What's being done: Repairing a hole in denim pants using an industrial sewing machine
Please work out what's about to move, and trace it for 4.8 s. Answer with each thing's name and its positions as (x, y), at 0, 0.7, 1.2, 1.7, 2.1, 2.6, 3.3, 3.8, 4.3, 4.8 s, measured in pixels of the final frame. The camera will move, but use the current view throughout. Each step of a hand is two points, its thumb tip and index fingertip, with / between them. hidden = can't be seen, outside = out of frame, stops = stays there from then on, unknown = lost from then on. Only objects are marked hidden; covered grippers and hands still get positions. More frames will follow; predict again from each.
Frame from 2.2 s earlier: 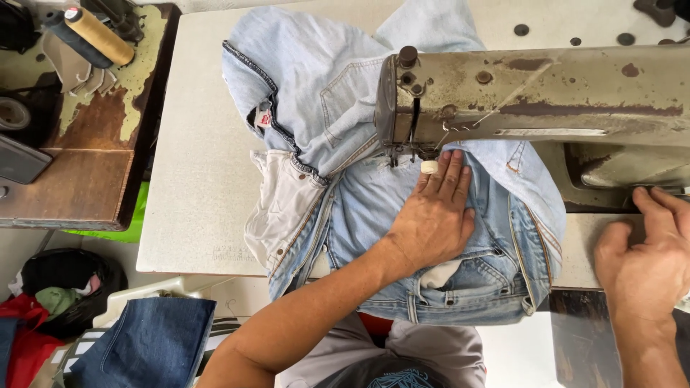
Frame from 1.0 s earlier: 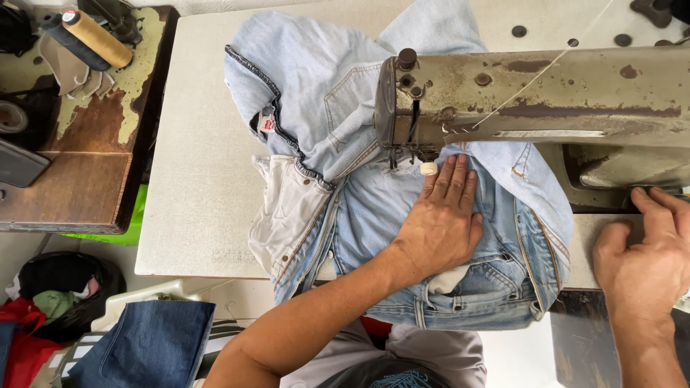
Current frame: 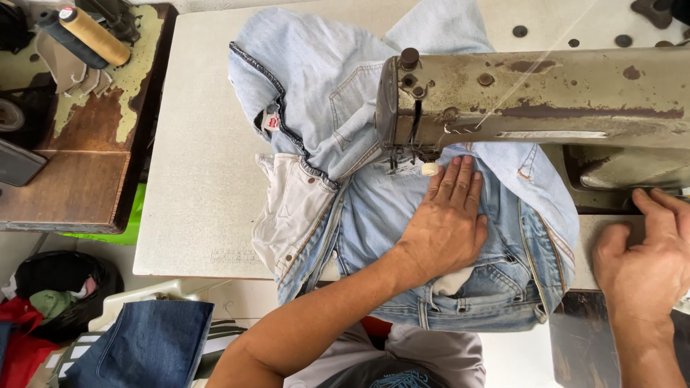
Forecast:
light blue denim jeans: (391, 189) (392, 183) (397, 186) (400, 182) (401, 185) (404, 184) (406, 180) (410, 186) (412, 180) (415, 186)
left hand: (486, 219)/(479, 174) (489, 207)/(482, 163) (492, 214)/(485, 168) (496, 212)/(489, 167) (498, 214)/(492, 169) (503, 213)/(497, 167) (507, 206)/(502, 161) (511, 220)/(506, 174) (512, 209)/(509, 165) (517, 222)/(514, 175)
right hand: (633, 231)/(641, 194) (635, 228)/(639, 192) (629, 228)/(661, 188) (635, 230)/(639, 191) (629, 228)/(663, 188) (636, 227)/(637, 191) (635, 228)/(643, 192) (633, 229)/(651, 190) (636, 226)/(641, 192) (636, 227)/(653, 188)

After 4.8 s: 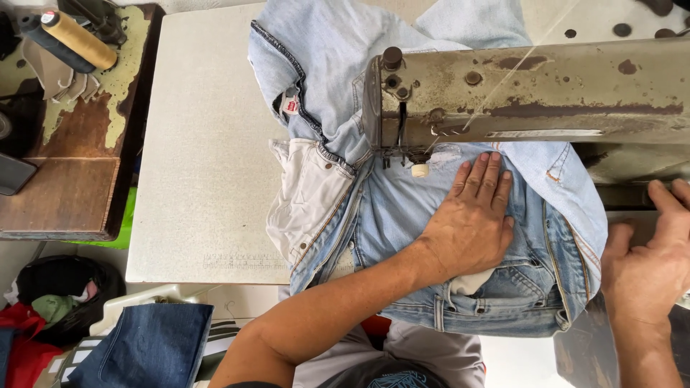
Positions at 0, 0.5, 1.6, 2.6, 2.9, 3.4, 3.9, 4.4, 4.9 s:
light blue denim jeans: (408, 185) (410, 183) (424, 187) (403, 177) (401, 181) (407, 179) (405, 176) (401, 171) (397, 174)
left hand: (512, 222)/(509, 173) (513, 217)/(511, 169) (387, 219)/(397, 204) (372, 231)/(373, 203) (350, 225)/(352, 210) (355, 211)/(357, 208) (362, 209)/(355, 212) (354, 193)/(348, 198) (347, 202)/(339, 207)
right hand: (635, 224)/(653, 184) (641, 223)/(637, 186) (496, 248)/(497, 211) (403, 239)/(403, 190) (404, 235)/(409, 180) (541, 240)/(537, 221) (490, 220)/(498, 183) (623, 219)/(637, 191) (619, 223)/(648, 188)

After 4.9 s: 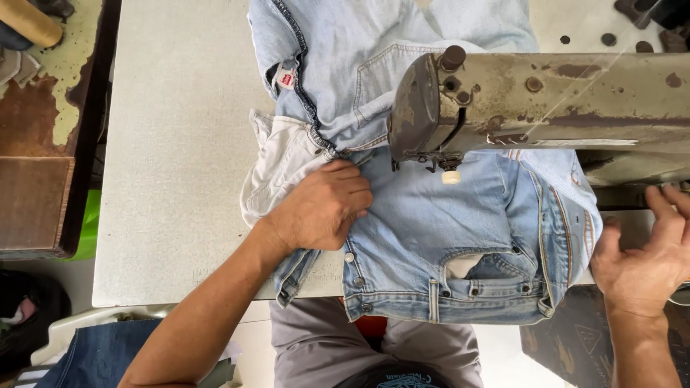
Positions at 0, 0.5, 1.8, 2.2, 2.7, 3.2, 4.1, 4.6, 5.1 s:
light blue denim jeans: (418, 178) (412, 176) (405, 173) (400, 170) (401, 173) (395, 171) (388, 167) (388, 176) (383, 167)
left hand: (363, 208)/(355, 213) (361, 201)/(353, 207) (351, 206)/(341, 212) (351, 193)/(338, 198) (348, 204)/(335, 211) (348, 191)/(334, 195) (341, 195)/(329, 199) (335, 212)/(323, 218) (333, 203)/(321, 207)
right hand: (619, 222)/(648, 190) (627, 221)/(633, 190) (629, 224)/(637, 191) (629, 223)/(658, 187) (630, 225)/(635, 190) (630, 225)/(653, 189) (632, 226)/(644, 189) (632, 226)/(653, 189) (631, 224)/(636, 190)

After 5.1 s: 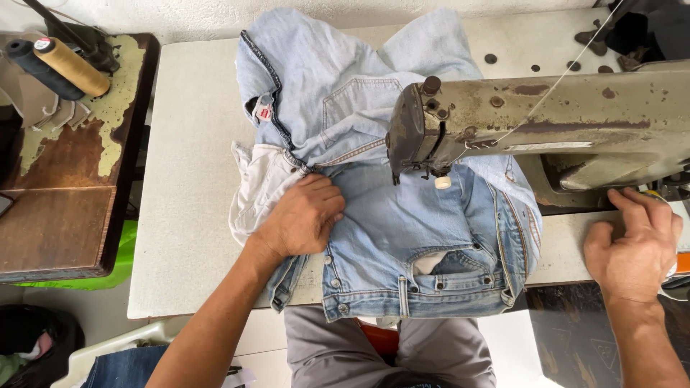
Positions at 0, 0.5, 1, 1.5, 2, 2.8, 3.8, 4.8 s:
light blue denim jeans: (384, 181) (393, 191) (397, 200) (396, 200) (398, 201) (394, 202) (387, 208) (408, 203)
left hand: (342, 214)/(331, 218) (372, 211)/(358, 213) (440, 158)/(433, 165) (437, 182)/(433, 193) (434, 179)/(413, 164) (400, 197)/(397, 196) (417, 240)/(427, 226) (436, 238)/(435, 234)
right hand: (614, 224)/(613, 193) (595, 226)/(579, 210) (457, 263)/(456, 228) (453, 261)/(456, 230) (457, 262)/(456, 229) (457, 260)/(460, 231) (428, 229)/(412, 219) outside

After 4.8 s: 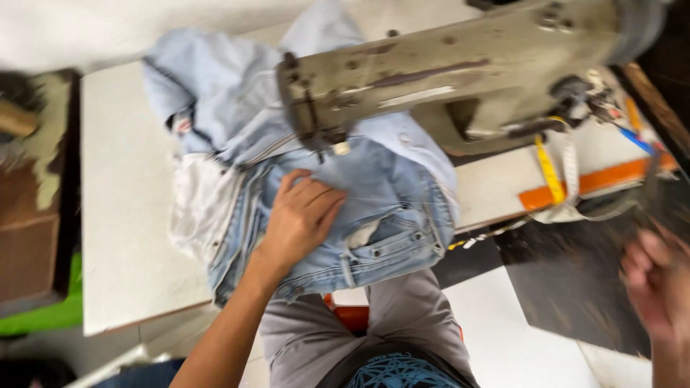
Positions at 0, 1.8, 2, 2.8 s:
metal tailor's scissors: (649, 210) (566, 184) stops
left hand: (344, 199)/(344, 197) (311, 164)/(312, 160) stops

